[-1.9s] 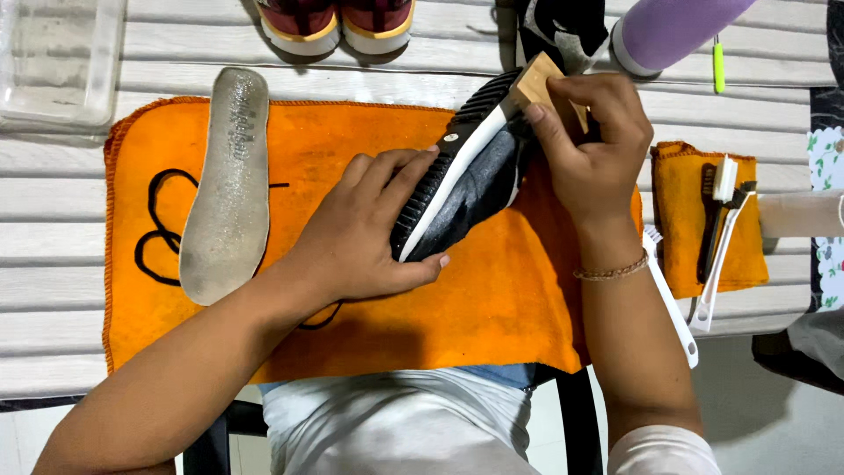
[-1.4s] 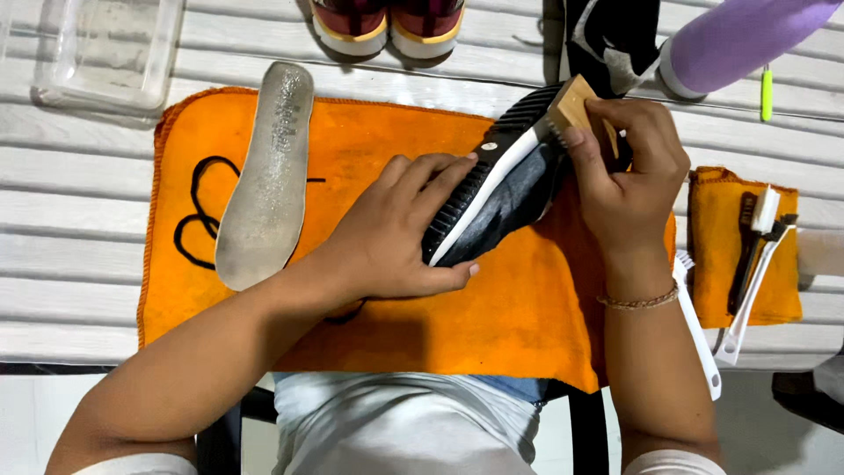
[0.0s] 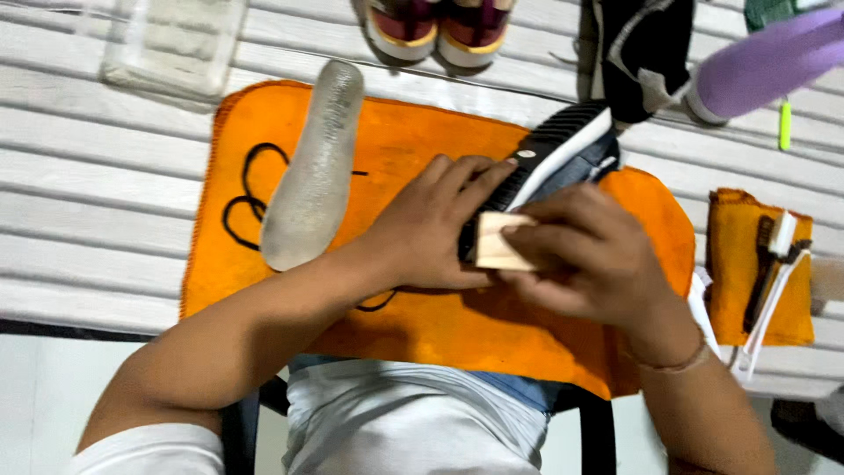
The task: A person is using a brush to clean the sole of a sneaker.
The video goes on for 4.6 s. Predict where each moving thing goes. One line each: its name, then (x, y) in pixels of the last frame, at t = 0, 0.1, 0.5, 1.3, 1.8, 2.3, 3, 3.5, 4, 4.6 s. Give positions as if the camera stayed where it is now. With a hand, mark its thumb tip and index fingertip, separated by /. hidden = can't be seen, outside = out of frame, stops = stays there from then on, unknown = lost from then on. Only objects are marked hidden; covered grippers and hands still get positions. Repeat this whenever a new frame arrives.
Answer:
black sneaker with white midsole: (547, 172) (543, 163) (504, 217) (491, 234) (496, 229) (497, 223) (542, 188) (551, 185) (549, 188) (544, 187)
wooden shoe brush: (506, 241) (511, 194) (246, 25) (148, 20) outside outside (550, 187) (514, 237) (520, 250) (551, 224)
left hand: (511, 278)/(513, 167) (508, 271)/(512, 183) (499, 282)/(508, 180) (495, 279)/(512, 180) (496, 280)/(511, 173) (491, 274)/(501, 180) (503, 271)/(521, 166) (501, 279)/(519, 171) (496, 284)/(521, 171) (502, 271)/(521, 170)
right hand: (508, 274)/(508, 233) (506, 228)/(526, 184) (255, 44)/(235, 11) (139, 19)/(124, 3) outside outside (552, 216)/(560, 172) (514, 272)/(512, 228) (516, 283)/(501, 248) (541, 259)/(535, 225)

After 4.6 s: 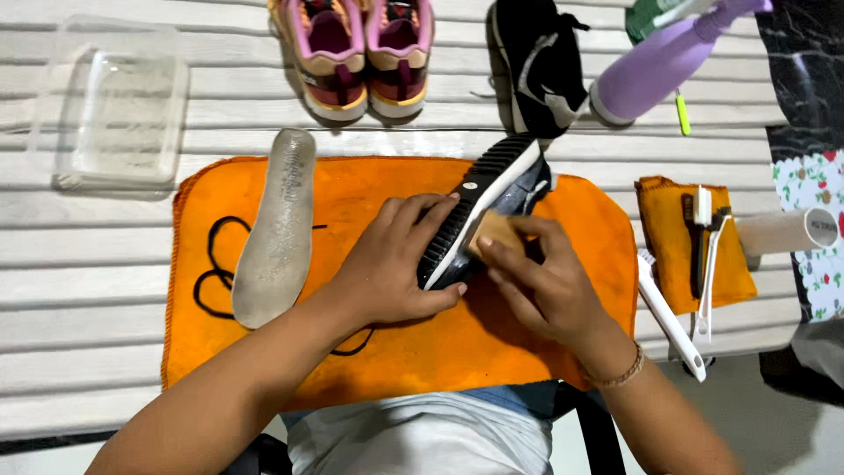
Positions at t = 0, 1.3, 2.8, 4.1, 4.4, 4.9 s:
black sneaker with white midsole: (483, 207) (481, 206) (463, 226) (463, 218) (458, 231) (475, 220)
wooden shoe brush: (497, 237) (515, 218) (487, 193) (472, 221) (475, 212) (500, 176)
right hand: (496, 271)/(482, 241) (502, 247)/(506, 199) (471, 225)/(476, 166) (462, 257)/(457, 197) (463, 240)/(461, 181) (479, 210)/(489, 144)

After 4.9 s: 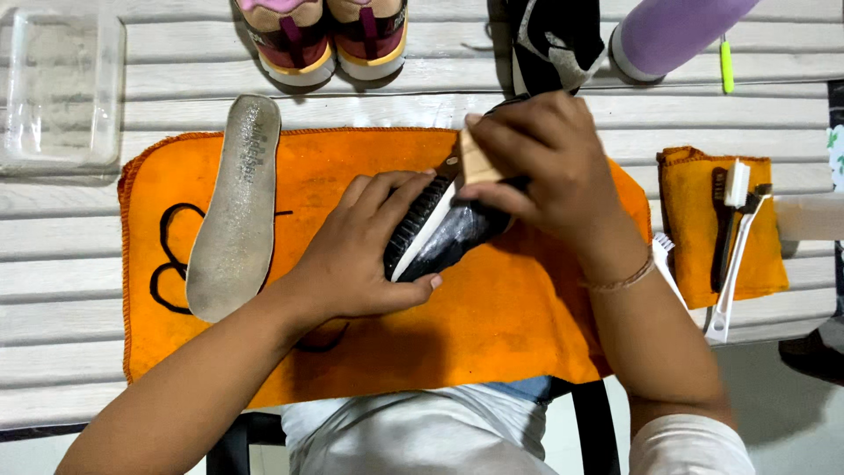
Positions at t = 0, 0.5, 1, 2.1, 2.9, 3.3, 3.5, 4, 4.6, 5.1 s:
black sneaker with white midsole: (455, 208) (459, 202) (443, 214) (440, 218) (457, 199) (462, 191) (461, 195) (470, 188) (455, 202) (438, 219)
wooden shoe brush: (483, 158) (486, 146) (460, 179) (464, 182) (493, 145) (514, 123) (512, 120) (550, 95) (489, 159) (466, 195)
right hand: (458, 199)/(470, 118) (458, 185)/(483, 109) (438, 225)/(456, 145) (441, 218)/(454, 146) (465, 173)/(496, 100) (482, 154)/(516, 84) (481, 154)/(515, 79) (514, 113)/(553, 56) (461, 195)/(481, 121) (438, 233)/(448, 160)

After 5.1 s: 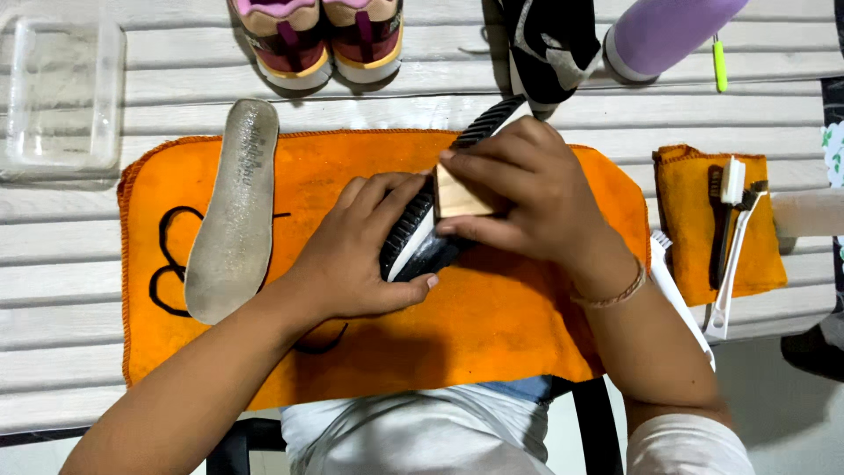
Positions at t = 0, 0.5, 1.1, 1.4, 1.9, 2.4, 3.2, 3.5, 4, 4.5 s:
black sneaker with white midsole: (435, 218) (438, 209) (456, 208) (450, 209) (440, 216) (430, 215) (449, 203) (456, 180) (447, 171) (443, 171)
wooden shoe brush: (463, 193) (468, 202) (512, 145) (509, 159) (484, 185) (463, 189) (525, 121) (598, 88) (548, 106) (527, 124)
left hand: (432, 282)/(429, 176) (430, 284)/(428, 175) (403, 262)/(425, 178) (378, 231)/(411, 175) (379, 239)/(413, 177) (380, 238)/(412, 175) (390, 228)/(391, 158) (378, 195)/(388, 168) (424, 244)/(390, 146) (422, 242)/(391, 146)
right hand: (435, 231)/(444, 158) (445, 240)/(449, 169) (485, 175)/(512, 115) (481, 191)/(502, 125) (456, 222)/(470, 154) (437, 221)/(449, 156) (491, 142)/(514, 90) (576, 100)/(611, 41) (513, 121)/(553, 64) (489, 144)/(534, 78)

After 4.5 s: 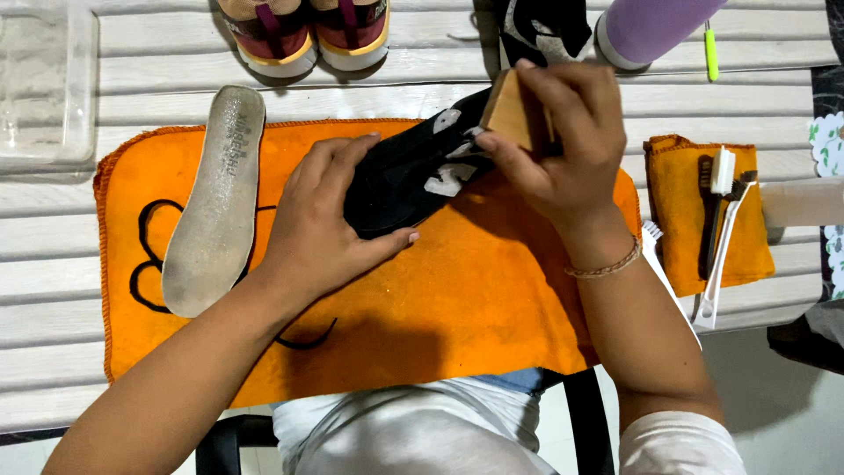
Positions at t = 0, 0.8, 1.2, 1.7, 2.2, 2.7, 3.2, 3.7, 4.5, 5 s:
black sneaker with white midsole: (433, 161) (414, 158) (417, 152) (417, 156) (432, 162) (421, 148) (430, 143) (423, 159) (414, 157) (427, 159)
wooden shoe brush: (517, 112) (430, 152) (427, 172) (443, 144) (496, 113) (438, 178) (421, 190) (457, 135) (438, 158) (465, 129)
right hand: (479, 133)/(524, 64) (406, 180)/(434, 105) (402, 198)/(422, 132) (418, 174)/(450, 104) (454, 133)/(506, 65) (412, 206)/(441, 136) (399, 219)/(410, 149) (428, 163)/(473, 93) (411, 188)/(437, 114) (441, 145)/(481, 82)

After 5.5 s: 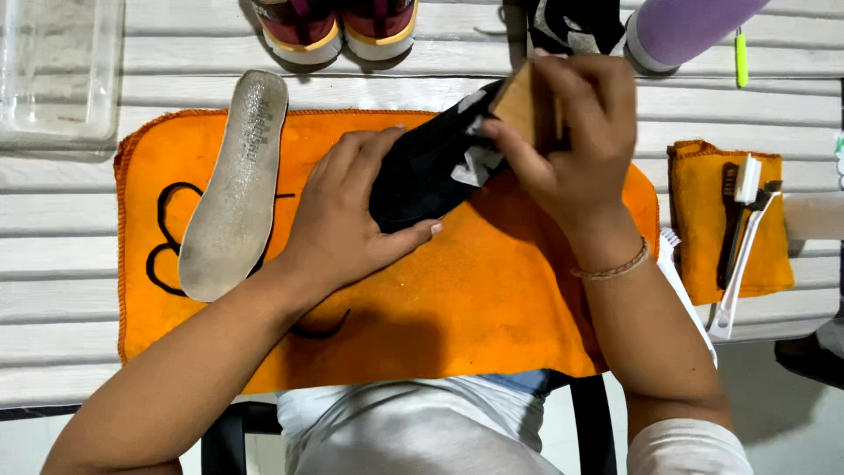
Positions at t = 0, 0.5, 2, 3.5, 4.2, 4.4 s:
black sneaker with white midsole: (448, 156) (444, 157) (461, 129) (443, 152) (461, 132) (447, 152)
wooden shoe brush: (524, 108) (503, 129) (441, 191) (480, 132) (436, 202) (494, 132)
right hand: (485, 120)/(541, 55) (469, 157)/(519, 79) (413, 222)/(429, 154) (447, 156)/(492, 83) (418, 225)/(428, 155) (457, 159)/(501, 84)

